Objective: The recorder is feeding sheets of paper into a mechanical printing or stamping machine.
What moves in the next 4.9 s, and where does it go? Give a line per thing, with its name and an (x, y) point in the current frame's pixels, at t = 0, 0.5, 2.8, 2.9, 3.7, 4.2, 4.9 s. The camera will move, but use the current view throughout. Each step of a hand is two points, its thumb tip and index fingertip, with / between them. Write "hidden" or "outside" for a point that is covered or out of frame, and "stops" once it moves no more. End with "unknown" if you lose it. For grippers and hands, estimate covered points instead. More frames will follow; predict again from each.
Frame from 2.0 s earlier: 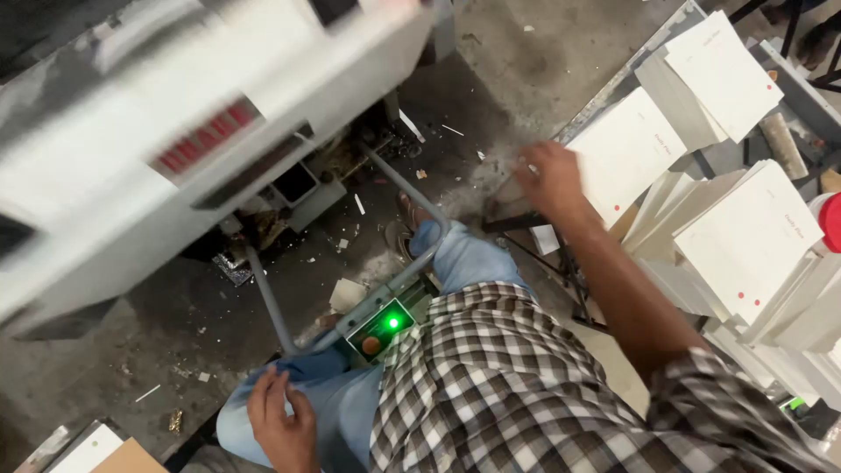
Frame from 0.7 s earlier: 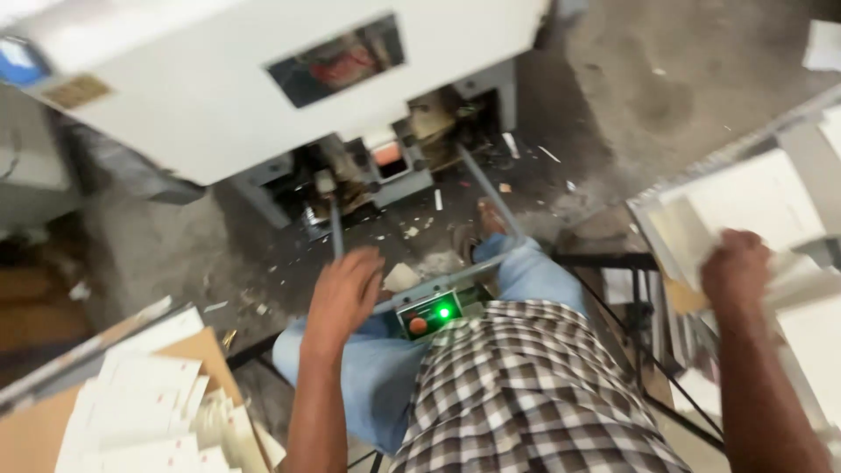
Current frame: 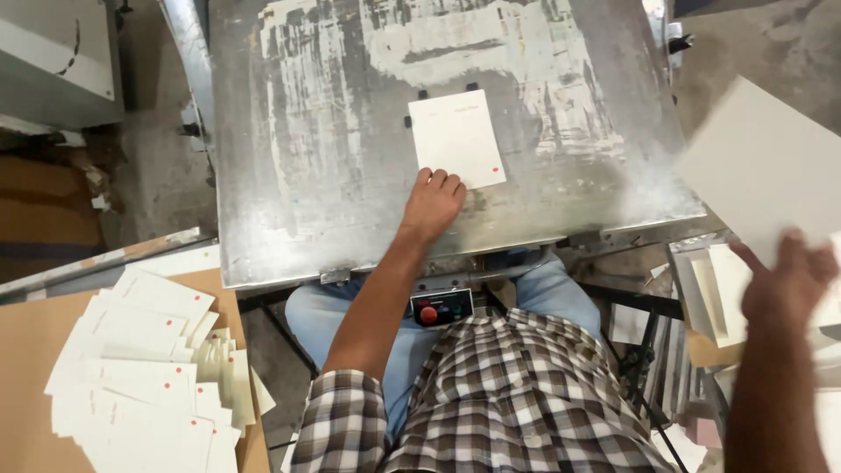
white printed paper sheet: (457, 139) hidden hidden hidden hidden (144, 422) (144, 422)
white printed paper sheet: (765, 171) (470, 160) hidden hidden hidden (440, 18) (451, 148)
white printed paper sheet: hidden (771, 275) (771, 275) (771, 275) (764, 268) (762, 267) (747, 153)
left hand: (450, 199)/(455, 192) (107, 281)/(111, 286) (271, 332)/(268, 324) (273, 329)/(272, 320) (303, 325)/(304, 313) (413, 224)/(422, 211) (436, 187)/(444, 173)
right hand: (800, 238)/(825, 245) (500, 211)/(484, 188) (671, 248)/(683, 243) (698, 279)/(734, 271) (707, 300)/(729, 285) (714, 299)/(735, 287) (744, 240)/(726, 233)

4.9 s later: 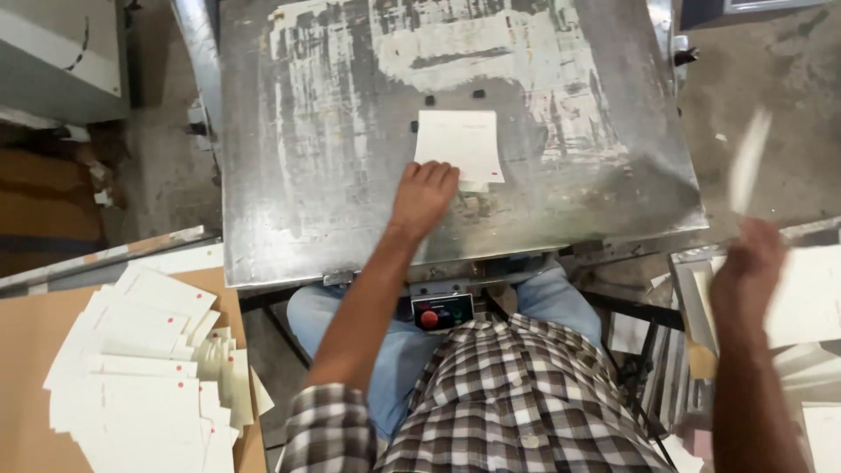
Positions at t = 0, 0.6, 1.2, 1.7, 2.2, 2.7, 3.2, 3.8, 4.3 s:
white printed paper sheet: (457, 147) (92, 377) (133, 411) (140, 382) stops
white printed paper sheet: (749, 160) (458, 150) (453, 154) (452, 153) (459, 49) hidden hidden hidden (462, 150)
white printed paper sheet: (804, 297) (804, 297) (804, 297) (804, 297) (804, 297) (804, 297) (763, 273) (758, 273) (793, 300)
left hand: (441, 186)/(449, 172) (109, 427)/(116, 412) (195, 414)/(170, 408) (266, 390)/(253, 373) (273, 367)/(264, 351) (288, 324)/(284, 312) (302, 328)/(300, 312) (362, 257)/(369, 240) (458, 211)/(455, 185)
right hand: (745, 246)/(727, 239) (494, 198)/(477, 180) (484, 203)/(472, 178) (458, 186)/(468, 153) (470, 96)/(487, 56) (680, 266)/(694, 261) (696, 302)/(721, 286) (702, 304)/(720, 290) (783, 323)/(781, 315)

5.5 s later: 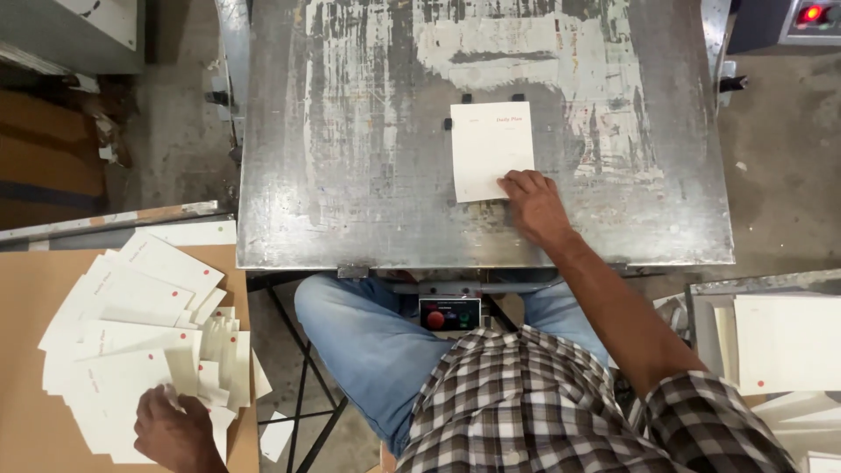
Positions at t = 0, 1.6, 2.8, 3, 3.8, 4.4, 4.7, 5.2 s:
white printed paper sheet: (125, 398) hidden (225, 417) (225, 417) (225, 417) (225, 417) hidden hidden
white printed paper sheet: (491, 150) hidden hidden (532, 30) (407, 177) (112, 410) (120, 432) (202, 427)
white printed paper sheet: (790, 344) (790, 344) (797, 316) (813, 336) (576, 172) (490, 154) (489, 157) (489, 164)
left hand: (182, 400)/(175, 397) (294, 317)/(290, 306) (401, 264)/(414, 246) (483, 193)/(490, 180) (345, 176)/(348, 177) (143, 428)/(147, 428) (175, 426)/(168, 427) (257, 373)/(245, 360)
right hand: (518, 201)/(504, 181) (690, 279)/(705, 275) (741, 345)/(755, 324) (770, 357)/(767, 343) (599, 231)/(589, 208) (515, 206)/(499, 185) (512, 205)/(499, 186) (485, 204)/(497, 169)

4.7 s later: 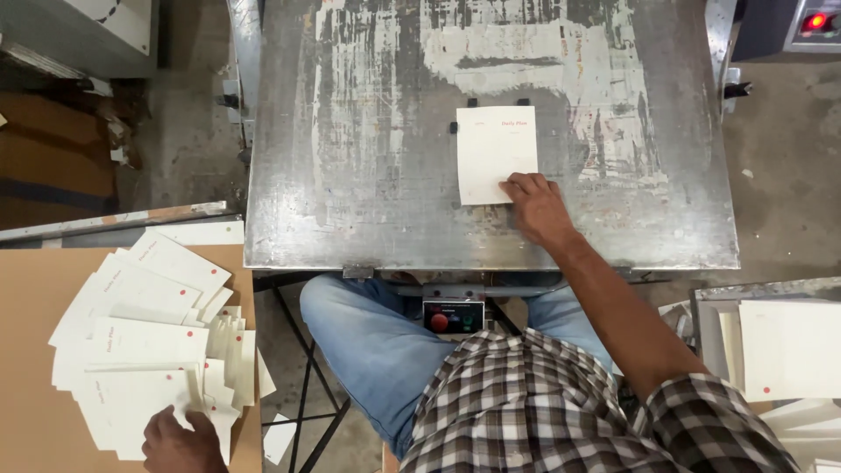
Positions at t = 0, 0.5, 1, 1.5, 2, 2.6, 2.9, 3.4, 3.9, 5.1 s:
white printed paper sheet: (138, 410) (229, 391) (229, 391) (229, 391) (229, 391) (229, 391) (229, 391) (229, 391) (229, 391) hidden
white printed paper sheet: (497, 155) (497, 162) (496, 129) hidden hidden hidden (522, 38) (499, 153) (135, 216) (143, 426)
white printed paper sheet: (792, 349) (792, 349) (792, 349) (792, 349) (792, 349) (794, 320) (808, 324) outside (517, 179) (489, 160)
left hand: (184, 415)/(177, 415) (265, 364)/(254, 350) (331, 339)/(329, 324) (375, 308)/(379, 296) (396, 306)/(402, 294) (405, 288)/(413, 275) (479, 201)/(484, 189) (483, 208)/(487, 199) (104, 302)/(116, 291) (274, 391)/(263, 374)
right hand: (519, 204)/(506, 185) (492, 202)/(504, 168) (487, 146)/(505, 114) (611, 219)/(622, 211) (703, 342)/(747, 333) (724, 342)/(743, 328) (747, 355)/(753, 337) (838, 324)/(819, 329) (542, 233)/(527, 207) (499, 220)/(499, 185)

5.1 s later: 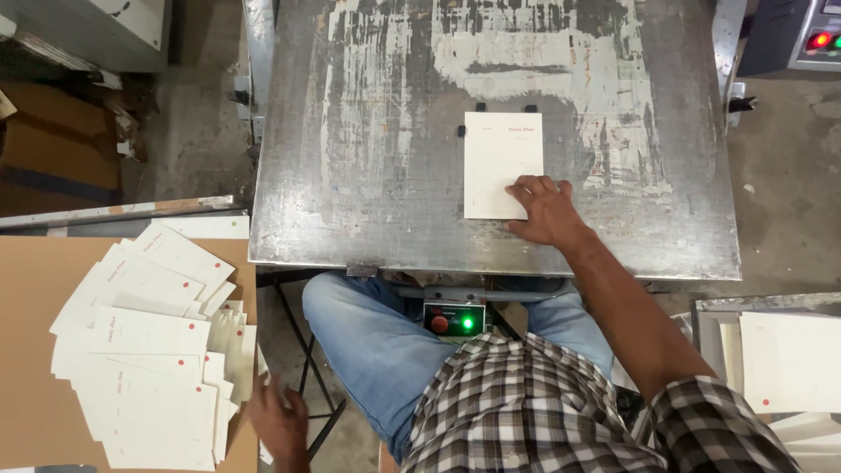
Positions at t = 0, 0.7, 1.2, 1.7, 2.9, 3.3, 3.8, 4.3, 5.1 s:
white printed paper sheet: (503, 164) (542, 35) hidden hidden (535, 164) (272, 202) (146, 409) (195, 389) (195, 389)
white printed paper sheet: (792, 361) (792, 361) (792, 361) (785, 333) (777, 222) (525, 180) (504, 160) (504, 166) (507, 104)
left hand: (283, 389)/(273, 372) (316, 372)/(310, 371) unknown
right hand: (512, 224)/(512, 189) (544, 121)/(566, 78) (731, 330)/(755, 327) (732, 353)/(753, 340) (785, 270)/(779, 266) (549, 236)/(536, 210) (531, 207)/(517, 188) (508, 228)/(514, 188) (506, 130)/(522, 97)

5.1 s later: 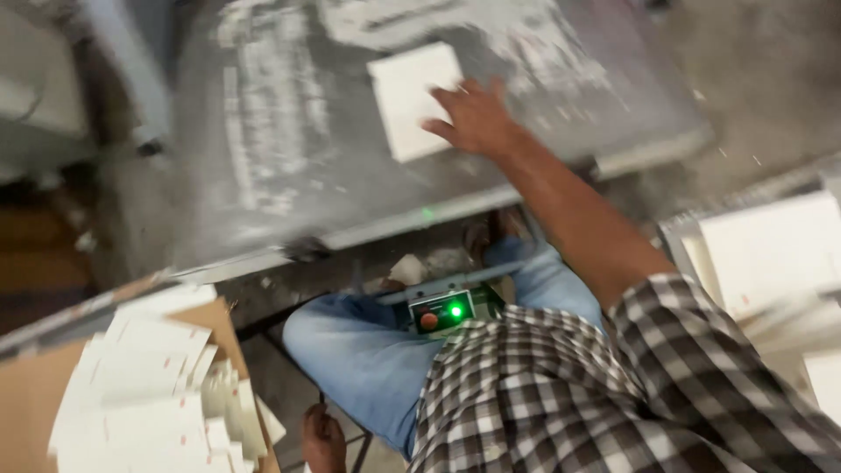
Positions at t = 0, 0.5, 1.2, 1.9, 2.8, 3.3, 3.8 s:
white printed paper sheet: (420, 100) hidden hidden (429, 73) (209, 253) outside outside
white printed paper sheet: (775, 252) (775, 252) (763, 253) (783, 251) (478, 170) (442, 155) (442, 158)
right hand: (425, 125)/(434, 89) (654, 232)/(660, 228) (710, 284)/(729, 264) (748, 285)/(748, 275) (513, 219)/(491, 194) (481, 200)/(460, 180) (476, 204)/(457, 180)

